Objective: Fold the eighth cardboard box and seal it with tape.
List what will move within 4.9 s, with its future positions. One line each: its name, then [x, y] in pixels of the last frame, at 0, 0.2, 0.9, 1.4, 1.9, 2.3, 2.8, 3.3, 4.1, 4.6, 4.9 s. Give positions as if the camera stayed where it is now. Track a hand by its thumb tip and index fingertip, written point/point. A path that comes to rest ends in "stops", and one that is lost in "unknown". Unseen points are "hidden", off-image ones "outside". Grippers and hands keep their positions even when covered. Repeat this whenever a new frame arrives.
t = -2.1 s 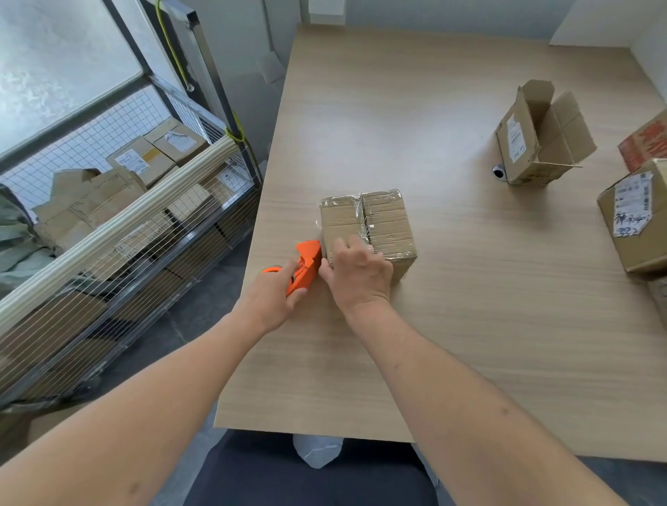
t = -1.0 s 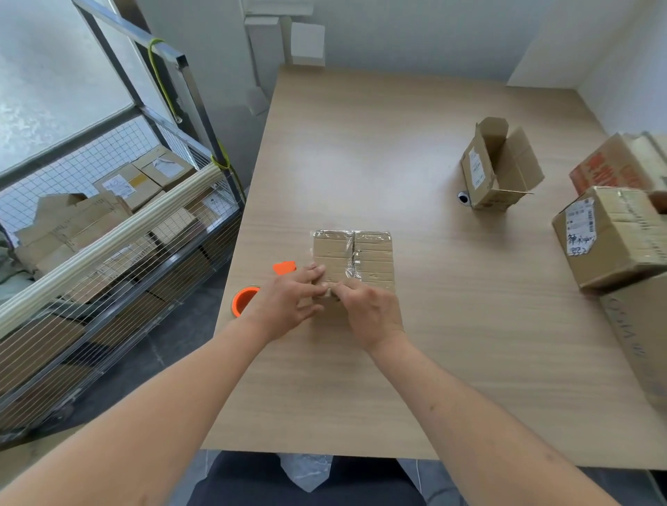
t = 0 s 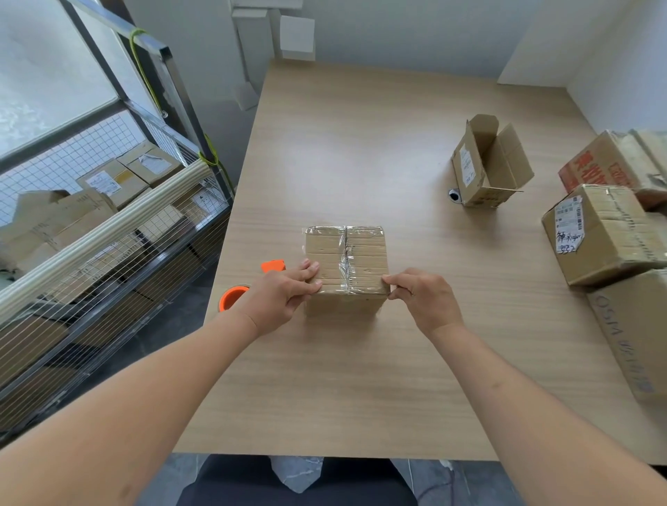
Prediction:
squarish taped cardboard box: [346, 266] [345, 266] [354, 262] [352, 276] [350, 270] [362, 267] [368, 267] [364, 265] [364, 265] [361, 259] [356, 268]
left hand: [303, 294]/[319, 285] [302, 295]/[318, 285] [325, 297]/[338, 284] [324, 295]/[345, 286] [328, 306]/[354, 283] [364, 316]/[371, 282] [334, 290]/[353, 262] [324, 300]/[334, 287] [320, 294]/[328, 272] [303, 266]/[305, 232] [289, 265]/[299, 232]
right hand: [397, 295]/[387, 285] [400, 295]/[389, 293] [385, 293]/[387, 290] [379, 280]/[373, 253] [357, 301]/[374, 271] [360, 318]/[370, 271] [360, 317]/[373, 270] [388, 308]/[376, 259] [337, 289]/[378, 250] [305, 268]/[373, 243] [309, 283]/[369, 241]

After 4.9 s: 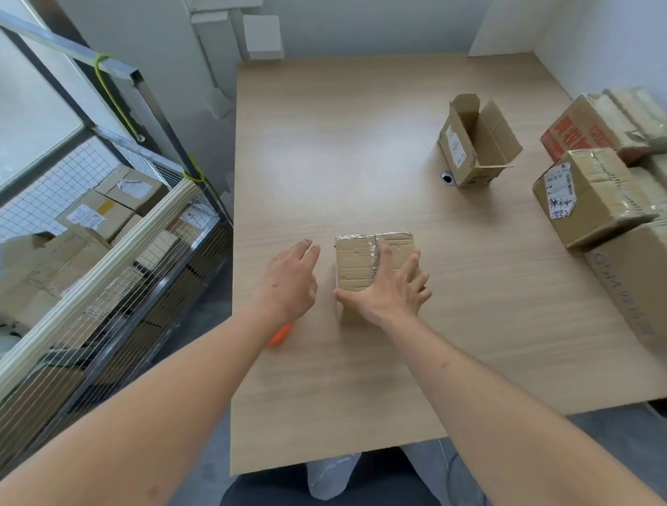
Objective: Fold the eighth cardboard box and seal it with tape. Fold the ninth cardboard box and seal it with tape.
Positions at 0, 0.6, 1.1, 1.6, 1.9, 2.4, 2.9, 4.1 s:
squarish taped cardboard box: [375, 271] [514, 286] [630, 291] [579, 231] [553, 207] [554, 197] [566, 191] [545, 204]
small oblong cardboard box: [477, 144] [477, 144] [477, 144] [477, 144] [477, 144] [477, 144] [466, 165] [389, 256]
left hand: [309, 278]/[312, 244] [443, 252]/[446, 215] [565, 272]/[553, 242] [534, 219]/[526, 196] [504, 203]/[495, 181] [495, 182]/[491, 161] [456, 189]/[448, 186] [370, 290]/[350, 281]
right hand: [332, 293]/[383, 242] [474, 304]/[535, 247] [605, 313]/[646, 254] [557, 246]/[586, 206] [533, 218]/[559, 187] [536, 203]/[563, 179] [519, 187]/[527, 174] [408, 278]/[411, 282]

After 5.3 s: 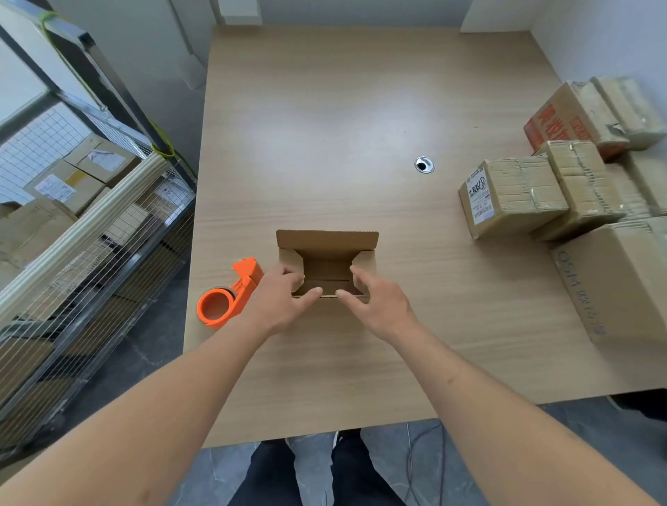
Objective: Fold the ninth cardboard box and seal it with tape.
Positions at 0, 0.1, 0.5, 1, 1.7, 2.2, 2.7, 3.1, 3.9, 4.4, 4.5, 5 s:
orange tape dispenser: [231, 295] [231, 295] [231, 295] [231, 295] [240, 285] [234, 289] [275, 261] [288, 274] [288, 276] [292, 296] [292, 297] [280, 285]
small oblong cardboard box: [327, 267] [328, 268] [331, 265] [332, 272] [322, 267] [322, 268] [311, 284] stops
left hand: [318, 288]/[304, 283] [319, 289]/[306, 279] [304, 276]/[279, 215] [297, 271]/[297, 252] [247, 306]/[227, 265] [225, 314]/[228, 281] [246, 291]/[269, 269] [247, 298]/[279, 286] [253, 296]/[278, 292] [264, 309]/[286, 295] [264, 314]/[285, 297] [283, 292]/[274, 280]
right hand: [338, 293]/[351, 272] [341, 301]/[351, 275] [361, 283]/[382, 228] [356, 280]/[372, 258] [335, 280]/[328, 260] [334, 284]/[327, 265] [323, 298]/[326, 268] [330, 269]/[322, 247] [327, 279]/[321, 271] [334, 291]/[334, 277] [337, 291]/[334, 277] [352, 287]/[344, 277]

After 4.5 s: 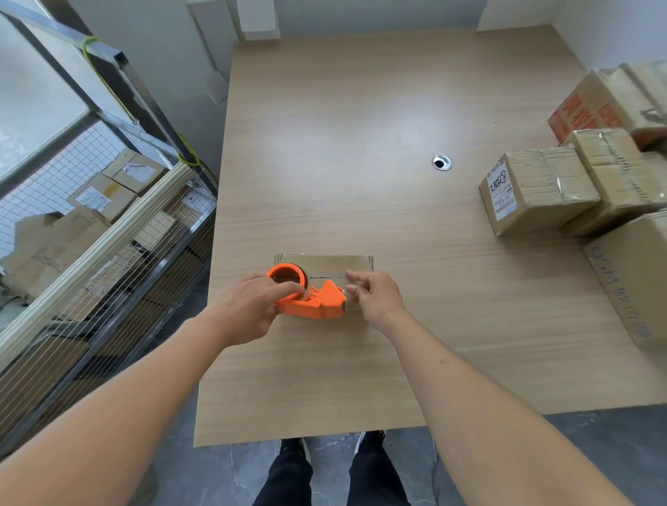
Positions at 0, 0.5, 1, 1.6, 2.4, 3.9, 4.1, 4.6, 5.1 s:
orange tape dispenser: [307, 294] [300, 280] [316, 269] [322, 269] [319, 269] [226, 285] [226, 290] [239, 294] [248, 298]
small oblong cardboard box: [324, 280] [324, 280] [324, 280] [324, 280] [324, 280] [332, 281] [338, 277] stops
left hand: [279, 308]/[300, 291] [296, 284]/[288, 274] [315, 268]/[305, 264] [320, 269]/[314, 260] [323, 266]/[336, 246] [239, 275]/[249, 259] [234, 282]/[244, 263] [260, 274]/[264, 261] [267, 269]/[264, 264]
right hand: [352, 287]/[350, 273] [368, 283]/[360, 273] [390, 278]/[387, 276] [373, 279]/[386, 284] [366, 279]/[368, 268] [280, 273]/[334, 258] [285, 276]/[340, 255] stops

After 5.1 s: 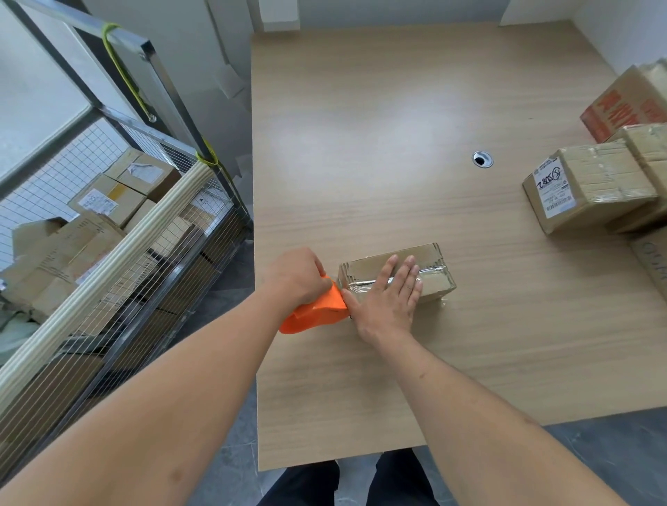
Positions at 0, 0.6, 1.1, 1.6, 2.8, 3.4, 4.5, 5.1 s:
orange tape dispenser: [315, 309] [328, 303] [311, 288] [312, 273] [350, 297] [348, 298] [305, 297] [351, 298]
small oblong cardboard box: [397, 278] [398, 275] [398, 274] [384, 269] [383, 276] stops
left hand: [328, 276]/[322, 270] [334, 276]/[330, 274] [319, 268]/[313, 256] [302, 280]/[311, 257] [316, 305]/[337, 309] [314, 303]/[331, 308] [285, 316]/[288, 321] [324, 307]/[329, 314]
right hand: [344, 285]/[400, 259] [348, 288]/[398, 257] [350, 294]/[398, 256] [382, 305]/[370, 268] [364, 252]/[332, 235] [362, 255]/[350, 250] [347, 257]/[348, 259] [394, 247]/[406, 252]

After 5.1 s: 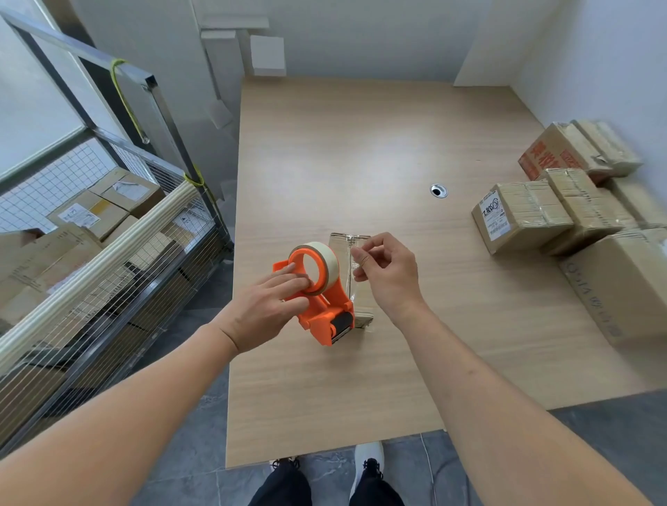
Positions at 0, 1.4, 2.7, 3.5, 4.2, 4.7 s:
orange tape dispenser: [319, 294] [332, 300] [364, 220] [362, 219] [341, 252] [337, 299]
left hand: [295, 302]/[299, 307] [314, 307]/[309, 314] [340, 239]/[331, 243] [332, 241]/[349, 230] [314, 271]/[325, 256] [317, 317]/[320, 306]
right hand: [355, 251]/[365, 255] [360, 300]/[377, 289] [392, 160]/[386, 154] [390, 176]/[394, 183] [377, 227]/[386, 229] [381, 271]/[391, 276]

